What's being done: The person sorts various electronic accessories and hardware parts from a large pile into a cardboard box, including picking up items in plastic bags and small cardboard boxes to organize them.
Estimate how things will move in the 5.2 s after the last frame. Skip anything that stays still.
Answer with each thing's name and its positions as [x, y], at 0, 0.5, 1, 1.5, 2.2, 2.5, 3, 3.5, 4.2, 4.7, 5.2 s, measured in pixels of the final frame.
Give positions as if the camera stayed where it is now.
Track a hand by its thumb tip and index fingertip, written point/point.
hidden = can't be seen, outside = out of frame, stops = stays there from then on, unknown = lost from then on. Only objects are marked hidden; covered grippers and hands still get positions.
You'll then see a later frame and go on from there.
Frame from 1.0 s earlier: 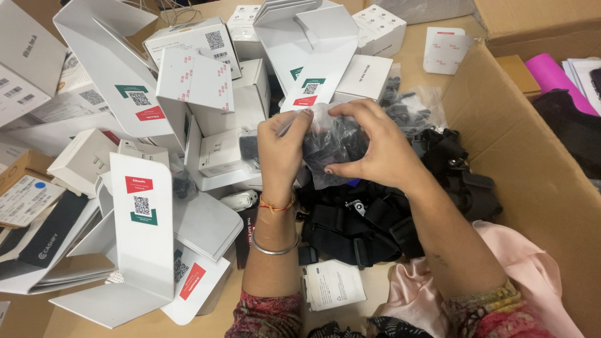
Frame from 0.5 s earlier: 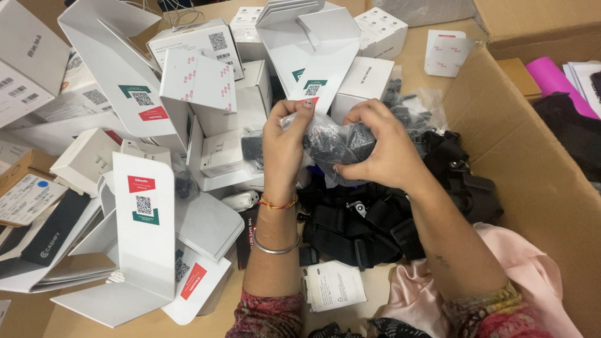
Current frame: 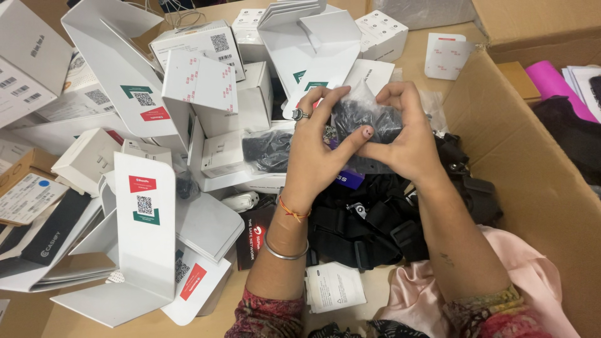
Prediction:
clear plastic bag of black mount parts: [364, 124] [363, 140] [372, 126] [344, 126] [438, 88] outside outside [589, 228] hidden hidden hidden
clear zip bag with black accessory: [269, 151] [269, 151] [269, 151] [269, 151] [269, 151] [269, 151] [269, 151] [269, 151] [269, 151] [269, 151] [257, 118]
left hand: [369, 132]/[345, 91] [379, 141]/[350, 103] [390, 142]/[371, 103] [345, 106]/[331, 98] [424, 51]/[423, 59] outside/[594, 67] [582, 96]/[540, 112] [574, 104]/[540, 116] [415, 83]/[401, 90] [297, 93]/[294, 101] [332, 113]/[313, 77]
right hand: [353, 144]/[381, 98] [362, 160]/[366, 114] [385, 132]/[378, 103] [365, 127]/[360, 93] [470, 81]/[471, 42] outside [592, 218]/[588, 201] [598, 238]/[599, 203] [432, 122]/[445, 109] [296, 156]/[299, 131] [346, 88]/[352, 88]

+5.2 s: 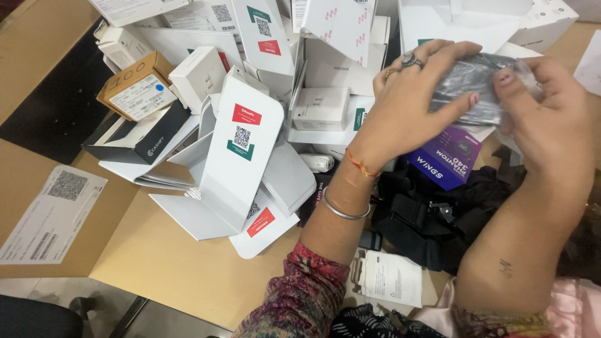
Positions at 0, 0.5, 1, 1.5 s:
clear zip bag with black accessory: [477, 89] [467, 83] [453, 129] [486, 129]
left hand: [480, 101]/[473, 52] [450, 90]/[447, 58] [445, 81]/[437, 98] [477, 122]/[447, 77]
right hand: [504, 76]/[506, 76] [511, 74]/[531, 48] [472, 116]/[473, 109] [528, 95]/[522, 91]

